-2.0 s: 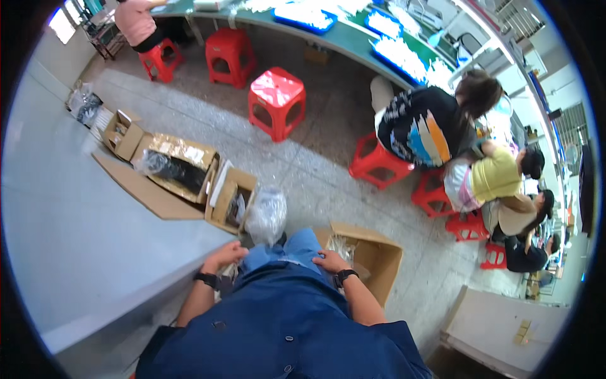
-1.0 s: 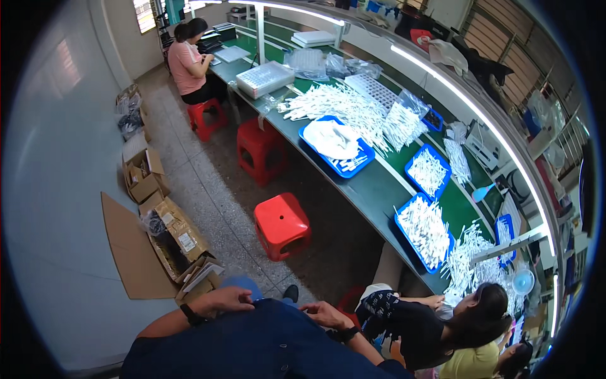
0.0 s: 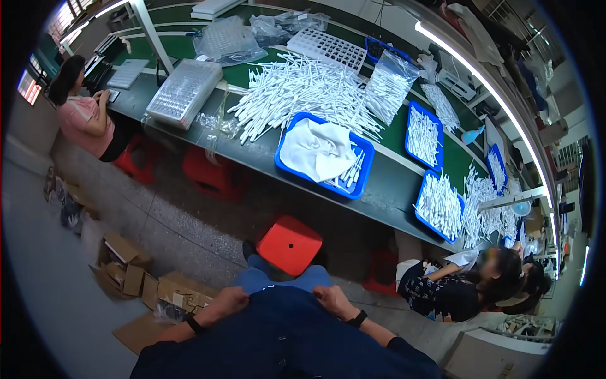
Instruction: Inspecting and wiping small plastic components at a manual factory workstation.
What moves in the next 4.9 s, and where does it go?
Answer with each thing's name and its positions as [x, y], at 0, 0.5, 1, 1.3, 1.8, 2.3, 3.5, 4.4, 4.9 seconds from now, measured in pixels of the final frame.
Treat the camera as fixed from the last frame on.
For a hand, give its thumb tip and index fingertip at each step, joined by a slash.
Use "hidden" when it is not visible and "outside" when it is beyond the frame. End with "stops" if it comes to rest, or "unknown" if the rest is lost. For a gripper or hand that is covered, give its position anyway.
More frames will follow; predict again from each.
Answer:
white wiping cloth: [317, 150] [317, 150] [317, 150] [317, 150] [317, 150] [317, 150] [323, 152] [324, 140] [332, 146]
white plastic stick component: hidden hidden hidden hidden hidden hidden [362, 107] [356, 130] [339, 153]
left hand: [246, 301]/[242, 303] [248, 271]/[247, 276] [251, 258]/[248, 260] [249, 229]/[246, 230] [295, 170]/[289, 167] [296, 177]/[290, 174] [311, 185]/[309, 175] [310, 127]/[326, 128] [333, 137]/[337, 137]
right hand: [311, 299]/[312, 295] [327, 273]/[325, 273] [336, 265]/[335, 271] [357, 226]/[355, 233] [363, 177]/[364, 183] [367, 176]/[369, 181] [358, 112]/[361, 110] [360, 147]/[354, 144] [342, 156]/[337, 156]

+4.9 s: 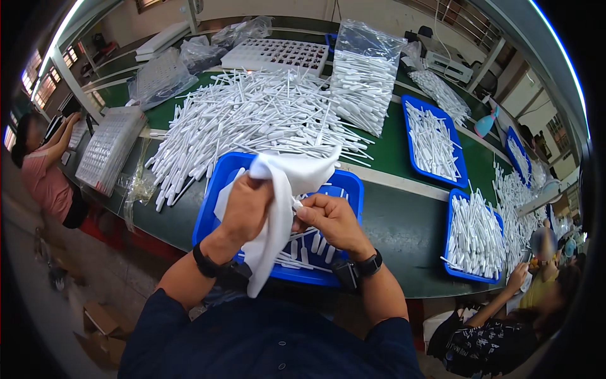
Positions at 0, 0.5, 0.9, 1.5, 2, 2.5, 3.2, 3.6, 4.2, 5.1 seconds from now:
white wiping cloth: [280, 194] [284, 193] [275, 213] [268, 211] [268, 221] [265, 220] [250, 211] [250, 216] [251, 212] [252, 206]
white plastic stick component: [297, 204] [298, 204] [330, 177] [323, 197] [318, 200] [319, 200] hidden hidden hidden hidden
left hand: [278, 178]/[288, 176] [287, 172]/[296, 180] [301, 194]/[300, 201] [289, 214]/[294, 214] [282, 219]/[296, 215] [285, 222]/[294, 227] [236, 203]/[235, 176] [230, 219]/[223, 190] [256, 221]/[260, 203] [222, 186]/[256, 179]
right hand: [302, 209]/[295, 209] [297, 216]/[295, 213] [328, 197]/[321, 200] [326, 189]/[316, 194] [326, 191]/[317, 196] [328, 191]/[318, 194] [322, 158]/[324, 153] [318, 153]/[322, 152] [332, 141]/[334, 141] [354, 174]/[350, 172]

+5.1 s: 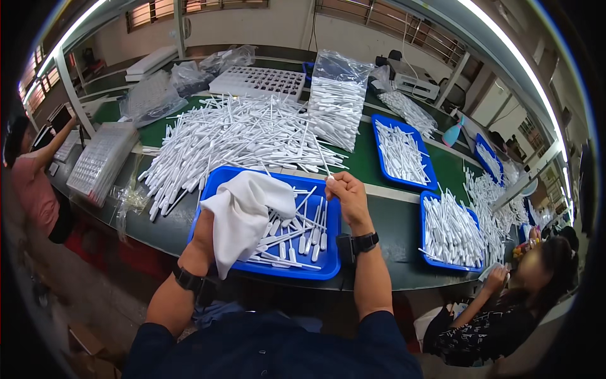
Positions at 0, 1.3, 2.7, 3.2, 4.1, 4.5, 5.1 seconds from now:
white wiping cloth: [242, 210] [269, 185] [271, 222] [227, 221] [236, 221] [250, 202] [258, 211]
white plastic stick component: [323, 161] [277, 204] [302, 201] hidden hidden hidden hidden
white plastic stick component: hidden hidden hidden hidden [306, 152] [286, 160] [252, 175]
left hand: [217, 190]/[246, 185] [259, 168]/[268, 162] [286, 229]/[290, 205] [212, 208]/[217, 195] [217, 203]/[235, 195] [240, 192]/[247, 185] [258, 211]/[263, 197]
right hand: [330, 181]/[326, 180] [278, 218]/[271, 211] [312, 190]/[307, 195] [315, 169]/[314, 173] [315, 175]/[317, 177] [257, 227]/[253, 227] [267, 217]/[264, 213]

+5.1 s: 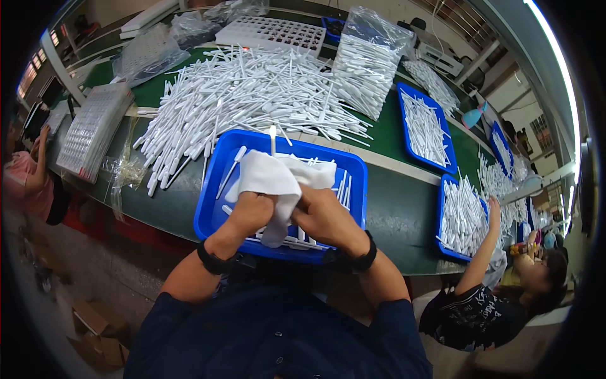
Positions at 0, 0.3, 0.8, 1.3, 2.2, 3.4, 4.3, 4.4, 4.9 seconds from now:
white wiping cloth: [277, 185] [280, 202] [267, 207] [244, 202] [248, 204] [249, 189] [258, 208] stops
white plastic stick component: [274, 145] [310, 179] [313, 190] hidden hidden hidden hidden hidden hidden
white plastic stick component: hidden hidden hidden hidden [330, 104] [242, 154] [299, 190] stops
left hand: [278, 185]/[284, 169] [283, 217]/[299, 197] [273, 219]/[281, 196] [222, 192]/[227, 178] [238, 193]/[251, 188] [255, 183]/[257, 164] [262, 226]/[275, 206] [258, 229]/[273, 209] [263, 229]/[275, 206]
right hand: [291, 196]/[286, 190] [319, 173]/[309, 175] [334, 178]/[321, 183] [320, 151]/[320, 146] [325, 114]/[330, 108] [269, 209]/[264, 204] [313, 178]/[301, 184] [313, 179]/[300, 185] [319, 176]/[308, 181]

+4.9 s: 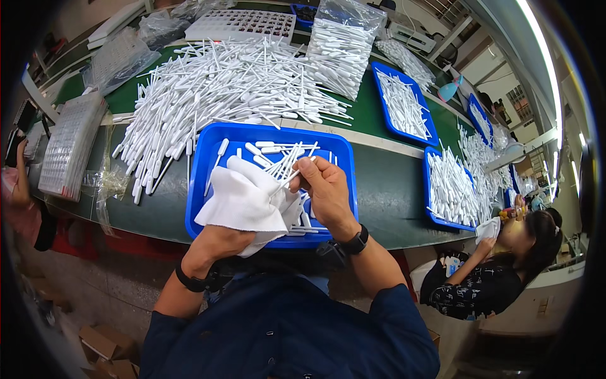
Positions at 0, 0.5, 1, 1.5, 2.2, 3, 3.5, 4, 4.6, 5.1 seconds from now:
white wiping cloth: [246, 204] [203, 208] [177, 205] [204, 199] [210, 202] [219, 204] [217, 205] [220, 205] [222, 204] [231, 203]
white plastic stick component: hidden hidden hidden [305, 106] [269, 140] hidden hidden hidden hidden hidden
left hand: [257, 220]/[266, 196] [173, 211]/[188, 187] [158, 202]/[174, 183] [197, 187]/[217, 174] [227, 181]/[234, 166] [226, 184]/[237, 167] [229, 192]/[228, 170] [226, 191]/[234, 174] [237, 194]/[242, 175] [252, 196]/[258, 179]
right hand: [307, 159]/[296, 166] [309, 116]/[317, 117] [305, 90]/[313, 92] [308, 129]/[298, 133] [282, 166]/[273, 168] [402, 114]/[405, 116] [331, 109]/[332, 108] [352, 112]/[354, 108] [313, 112]/[311, 112] [333, 120]/[324, 122]

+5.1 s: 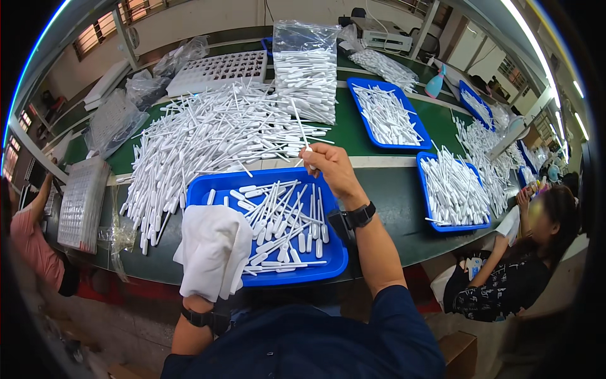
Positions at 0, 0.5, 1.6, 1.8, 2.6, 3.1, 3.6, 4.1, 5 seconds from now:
white wiping cloth: [215, 250] [213, 249] [243, 249] [233, 251] [226, 257] [207, 261] [195, 267] [210, 262] [223, 249]
white plastic stick component: [303, 135] [284, 148] [235, 213] [261, 220] [265, 221] [272, 206] hidden hidden hidden
white plastic stick component: hidden hidden hidden hidden hidden hidden hidden [258, 149] [240, 187]
left hand: [234, 241]/[236, 226] [240, 241]/[240, 232] [256, 231]/[259, 220] [253, 239]/[252, 230] [260, 248]/[251, 248] [234, 249]/[226, 248] [209, 248]/[214, 252] [216, 242]/[226, 236] [226, 233]/[229, 218]
right hand: [305, 153]/[299, 157] [290, 171]/[282, 174] [254, 264]/[261, 262] [260, 240]/[262, 242] [277, 207]/[270, 216] [278, 186]/[271, 198] [276, 149]/[280, 146] [272, 171]/[276, 170] [254, 212]/[253, 214]

